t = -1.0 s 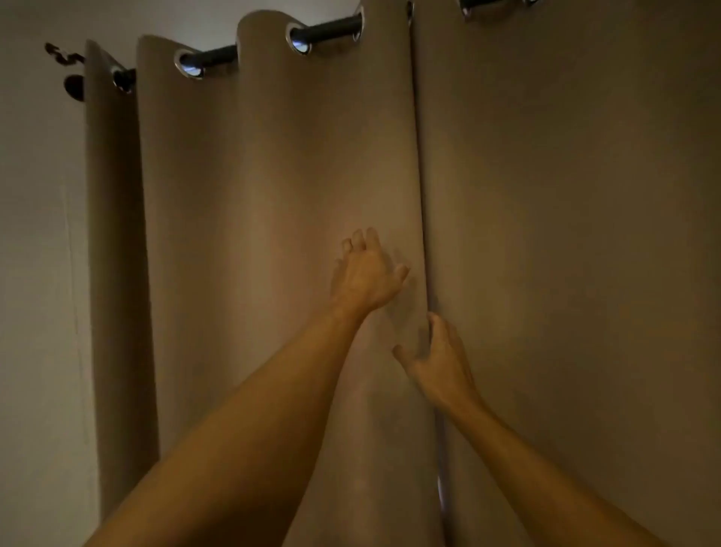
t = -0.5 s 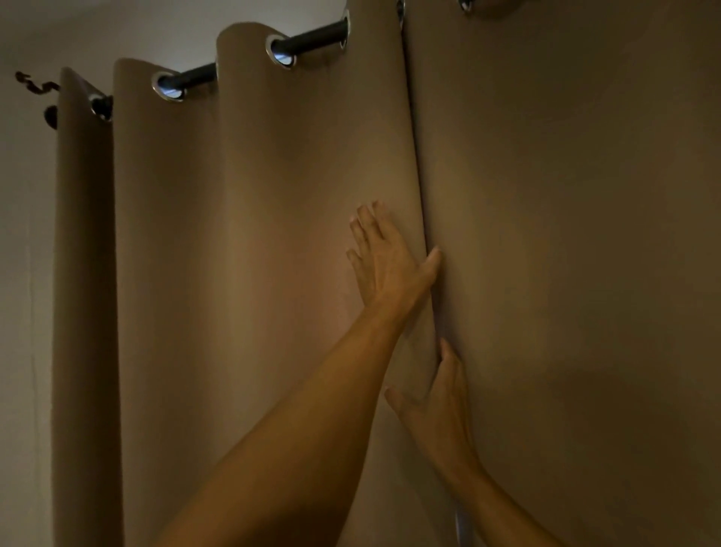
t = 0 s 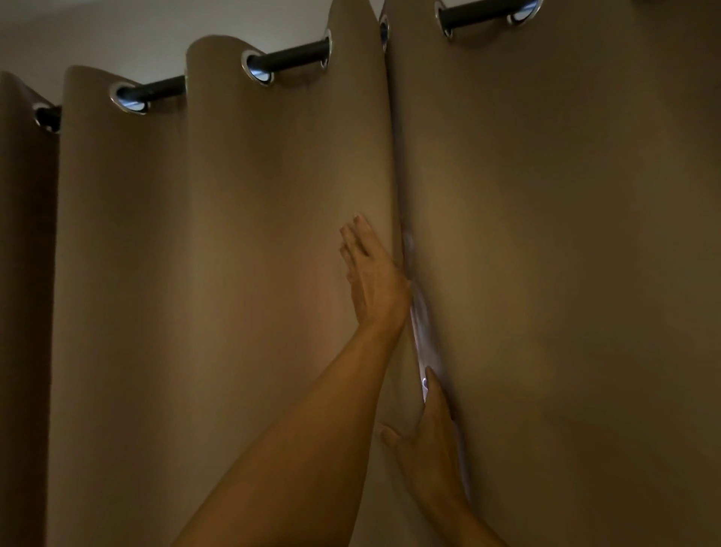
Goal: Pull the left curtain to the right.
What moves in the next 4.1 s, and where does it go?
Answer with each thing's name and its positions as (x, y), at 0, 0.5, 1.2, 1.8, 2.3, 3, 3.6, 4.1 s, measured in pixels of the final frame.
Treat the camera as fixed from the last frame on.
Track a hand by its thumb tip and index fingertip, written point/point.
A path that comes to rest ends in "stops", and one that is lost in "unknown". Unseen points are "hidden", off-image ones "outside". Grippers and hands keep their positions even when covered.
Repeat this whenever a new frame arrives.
brown grommet curtain panel: (214, 288) (186, 296) (155, 296) (90, 286) (96, 297) (64, 308) (36, 306) (47, 326)
left hand: (394, 269)/(352, 217) (333, 263)/(319, 220) (236, 263)/(233, 227) (128, 265)/(141, 237) (54, 273)/(67, 254) outside/(2, 285) outside outside
right hand: (370, 424)/(426, 365) (352, 395)/(353, 379) (271, 423)/(246, 396) (165, 429)/(136, 393) (102, 425)/(71, 388) (47, 416)/(20, 395) outside (12, 448)/(3, 424)

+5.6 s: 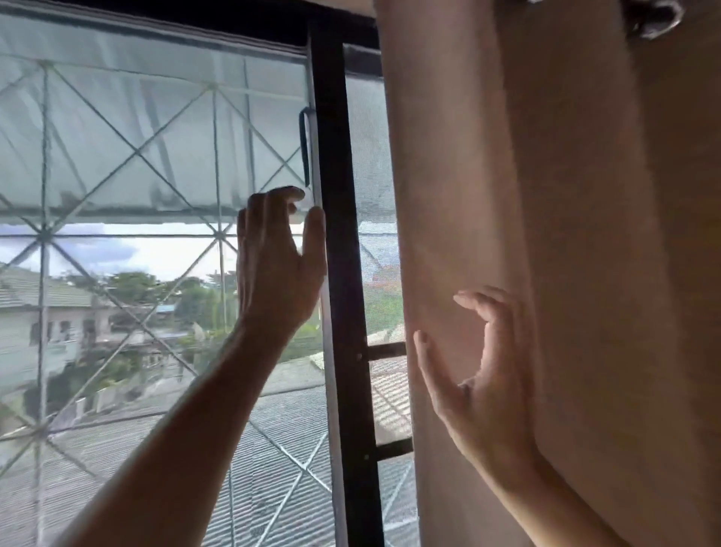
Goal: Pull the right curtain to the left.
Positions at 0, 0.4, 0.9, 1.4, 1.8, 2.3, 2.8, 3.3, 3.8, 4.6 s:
brown grommet curtain panel: (563, 271) (563, 271) (659, 285) outside outside outside outside outside outside outside
left hand: (315, 212)/(300, 201) (449, 188)/(398, 159) (524, 217)/(433, 167) (529, 232)/(500, 158) (617, 226)/(592, 145) (708, 218)/(680, 147) (716, 227)/(701, 157) outside/(718, 166) outside outside
right hand: (422, 335)/(455, 299) (465, 363)/(561, 299) (459, 414)/(537, 348) (557, 397)/(571, 349) (691, 378)/(689, 361) outside outside outside outside outside

